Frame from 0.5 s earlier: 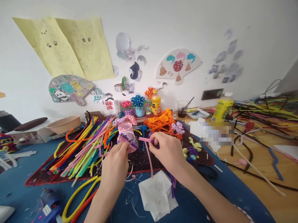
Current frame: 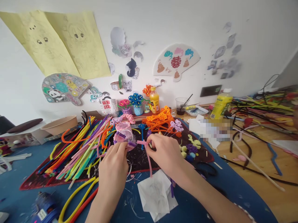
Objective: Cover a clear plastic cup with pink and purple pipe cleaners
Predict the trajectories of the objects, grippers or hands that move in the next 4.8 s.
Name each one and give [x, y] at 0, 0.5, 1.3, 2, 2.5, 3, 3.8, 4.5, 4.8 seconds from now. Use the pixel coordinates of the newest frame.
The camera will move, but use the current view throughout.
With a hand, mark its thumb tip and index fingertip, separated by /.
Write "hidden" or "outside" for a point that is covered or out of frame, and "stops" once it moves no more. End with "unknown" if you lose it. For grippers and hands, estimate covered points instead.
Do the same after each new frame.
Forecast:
plastic cup with pink and purple stripes: [126, 140] [127, 139] [136, 142] [138, 157] [137, 160] stops
left hand: [121, 151]/[128, 148] [123, 151]/[130, 147] [129, 156]/[138, 153] [133, 148]/[138, 147] [133, 150]/[139, 149] [133, 150]/[139, 148] [128, 150]/[135, 146] [130, 150]/[136, 148] [129, 151]/[136, 150]
right hand: [150, 144]/[150, 146] [149, 146]/[148, 147] [147, 147]/[146, 148] [141, 146]/[141, 143] [137, 150]/[141, 148] [136, 153]/[142, 149] [137, 172]/[141, 150] [139, 173]/[141, 151] [137, 166]/[142, 151]

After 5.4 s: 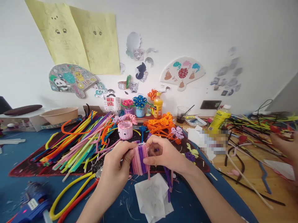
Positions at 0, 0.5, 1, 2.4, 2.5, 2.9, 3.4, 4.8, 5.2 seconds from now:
plastic cup with pink and purple stripes: [140, 159] [140, 159] [143, 162] [134, 147] [133, 144] [129, 144] stops
long pink pipe cleaner: [149, 174] [149, 174] [149, 174] [149, 174] [149, 174] [148, 156] [148, 145] [135, 144] [136, 145]
left hand: [133, 149]/[138, 150] [134, 148]/[138, 150] [137, 150]/[141, 152] [128, 148]/[131, 144] [133, 151]/[135, 150] [151, 169]/[145, 174] [148, 161]/[147, 169] [135, 147]/[134, 147] [134, 147]/[135, 148]
right hand: [142, 168]/[146, 152] [142, 171]/[143, 150] [143, 157]/[147, 153] [158, 153]/[159, 155] [158, 154]/[161, 154] [160, 154]/[159, 156] [144, 150]/[151, 158] [151, 142]/[148, 143] [151, 140]/[148, 142]

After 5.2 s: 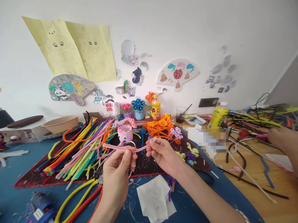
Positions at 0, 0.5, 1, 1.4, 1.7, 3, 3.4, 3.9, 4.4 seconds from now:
long pink pipe cleaner: [132, 149] [143, 148] [144, 151] [145, 153] [145, 154] [143, 148] [141, 147] [140, 148] [140, 149]
left hand: [132, 151]/[134, 152] [147, 154]/[150, 168] [147, 159]/[145, 175] [147, 160]/[144, 178] [146, 161]/[142, 182] [136, 161]/[140, 151] [134, 160]/[137, 151] [131, 160]/[135, 151] [133, 157]/[135, 151]
right hand: [149, 142]/[147, 144] [147, 147]/[150, 153] [148, 145]/[148, 149] [147, 146]/[150, 152] [146, 150]/[144, 153] [147, 142]/[144, 144] [148, 141]/[146, 145] [147, 143]/[145, 142] [146, 145]/[147, 147]

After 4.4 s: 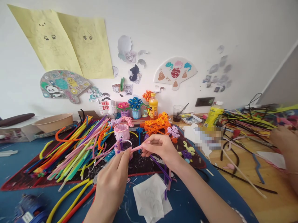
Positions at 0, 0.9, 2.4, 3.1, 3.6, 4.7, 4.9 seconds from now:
left hand: [128, 157]/[131, 151] [129, 149]/[127, 157] [139, 153]/[134, 167] [138, 153]/[132, 166] [137, 152]/[137, 158] [137, 155]/[132, 168] [137, 156]/[130, 170]
right hand: [142, 145]/[143, 146] [143, 146]/[142, 157] [137, 161]/[140, 153] [141, 150]/[143, 148] [138, 154]/[140, 155] [136, 156]/[137, 155] [136, 155]/[137, 156]

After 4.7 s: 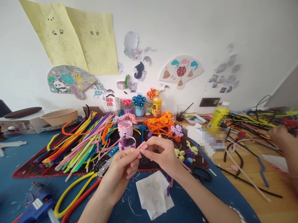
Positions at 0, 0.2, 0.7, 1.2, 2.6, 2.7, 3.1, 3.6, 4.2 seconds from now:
left hand: [142, 151]/[136, 162] [142, 152]/[135, 165] [144, 149]/[138, 161] [141, 147]/[137, 154] [138, 153]/[138, 162] [138, 152]/[138, 158] [143, 150]/[143, 150] [143, 152]/[141, 154] [137, 148]/[136, 147]
right hand: [141, 151]/[142, 150] [141, 151]/[142, 151] [148, 139]/[148, 148] [142, 150]/[146, 156] [140, 151]/[142, 158] [141, 150]/[142, 157] [142, 152]/[142, 157] [142, 153]/[141, 158] [140, 149]/[139, 152]

